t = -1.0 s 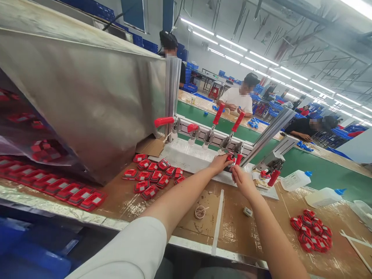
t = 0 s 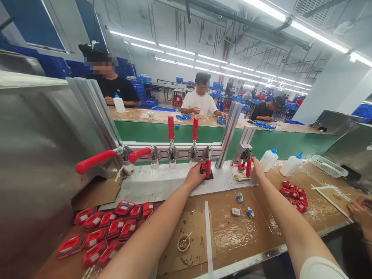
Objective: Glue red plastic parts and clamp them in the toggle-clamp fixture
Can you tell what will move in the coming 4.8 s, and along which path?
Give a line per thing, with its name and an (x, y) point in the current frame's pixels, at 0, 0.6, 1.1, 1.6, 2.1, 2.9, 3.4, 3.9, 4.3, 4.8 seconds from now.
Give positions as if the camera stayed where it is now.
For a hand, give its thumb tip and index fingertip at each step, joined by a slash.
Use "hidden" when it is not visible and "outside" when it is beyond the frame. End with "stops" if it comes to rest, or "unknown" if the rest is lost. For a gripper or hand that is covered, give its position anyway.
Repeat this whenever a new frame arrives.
red plastic part: (241, 167) (241, 167) (253, 168) hidden hidden hidden hidden hidden hidden hidden
red plastic part: hidden hidden hidden hidden (174, 209) (193, 210) (192, 208) stops
red-handled toggle press lever: (249, 167) (255, 133) stops
thin wooden glue stick: (187, 239) (187, 239) (187, 239) (187, 239) (187, 239) (199, 201) (201, 202) (192, 233) (195, 221) (197, 203)
left hand: (209, 173)/(205, 160) (208, 171)/(204, 160) (205, 178)/(204, 165) (153, 230)/(150, 218) (176, 216)/(175, 207) (198, 217)/(196, 199) (197, 216)/(194, 199) stops
right hand: (254, 156)/(250, 161) (265, 144)/(263, 141) (247, 166)/(251, 164) unknown

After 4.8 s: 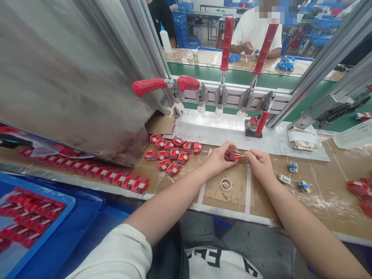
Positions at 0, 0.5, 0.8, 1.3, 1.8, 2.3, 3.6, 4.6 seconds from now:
red plastic part: (233, 156) (234, 156) (234, 154) (236, 150) (235, 149) (235, 151) (307, 131) (308, 129)
thin wooden glue stick: (241, 155) (244, 157) (231, 183) stops
small blue and white insert: (293, 167) (293, 167) (293, 167) (293, 165) (252, 144) (243, 151) hidden hidden
left hand: (238, 164)/(237, 152) (237, 163)/(237, 152) (237, 162)/(236, 149) (241, 157)/(236, 144) (239, 157)/(236, 144) (241, 162)/(237, 146) (307, 141)/(305, 132) (308, 140)/(305, 133)
right hand: (246, 153)/(253, 164) (250, 155)/(259, 165) (233, 179)/(248, 184) (289, 165)/(293, 165) (257, 144)/(251, 137) (248, 154)/(241, 147) outside unknown

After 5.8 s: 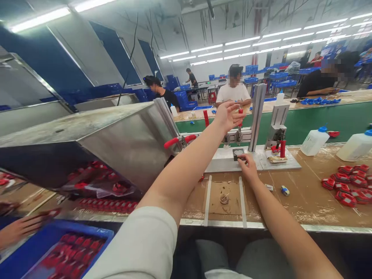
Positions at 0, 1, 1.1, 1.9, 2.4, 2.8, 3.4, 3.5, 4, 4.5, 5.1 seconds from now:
thin wooden glue stick: (226, 198) (224, 196) (226, 193) (229, 169) (228, 173) (224, 194) (228, 170) (228, 170) (228, 172) (223, 193) (223, 195)
small grey and white insert: (269, 188) (269, 188) (269, 188) (269, 188) (269, 188) (269, 188) (269, 188) (269, 188) (269, 188) (269, 188) (255, 180)
left hand: (237, 103)/(240, 109) (230, 176)/(227, 167) (228, 171)/(228, 166) (222, 166)/(226, 174) (220, 165)/(225, 172) (220, 164)/(223, 170) (222, 167)/(226, 174) (222, 167)/(226, 174) (221, 167)/(225, 173) (218, 165)/(223, 172) (218, 161)/(225, 169)
right hand: (239, 160)/(237, 159) (226, 194)/(233, 193) (227, 187)/(235, 187) (230, 164)/(237, 172) (231, 170)/(238, 176) (226, 193)/(233, 191) (231, 166)/(238, 174) (230, 166)/(238, 174) (231, 167)/(238, 174) (221, 189)/(231, 192) (253, 183)/(253, 180)

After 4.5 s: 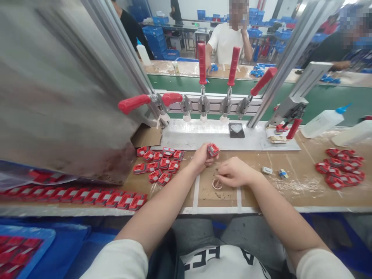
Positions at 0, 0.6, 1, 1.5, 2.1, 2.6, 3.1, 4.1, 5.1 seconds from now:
red plastic part: (213, 151) (218, 150) (219, 148) (223, 149) (240, 131) (237, 124) stops
red-handled toggle clamp lever: (263, 81) (263, 81) (263, 81) (263, 81) (263, 81) (263, 81) (261, 111) (246, 121) (242, 125)
small grey and white insert: (267, 170) (259, 165) (230, 146) (227, 148) hidden hidden hidden hidden hidden
left hand: (212, 143)/(219, 151) (215, 138)/(222, 149) (215, 141)/(222, 148) (221, 146)/(222, 149) (241, 135)/(241, 129) (240, 126)/(236, 121) (239, 125)/(235, 120) (238, 124)/(235, 120) (236, 136)/(232, 129)
right hand: (218, 175)/(230, 178) (255, 167)/(254, 164) (228, 152)/(231, 149) (227, 152)/(230, 151) (241, 130)/(239, 136) (255, 109)/(253, 111) (270, 98)/(255, 111) (241, 120)/(250, 111) unknown

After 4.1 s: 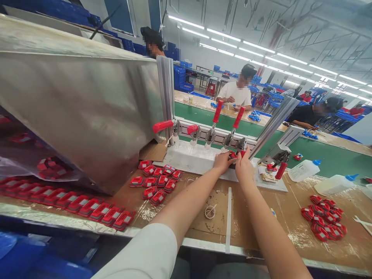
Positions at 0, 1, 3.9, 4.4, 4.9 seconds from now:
left hand: (235, 157)/(233, 153) (233, 168)/(230, 160) unknown

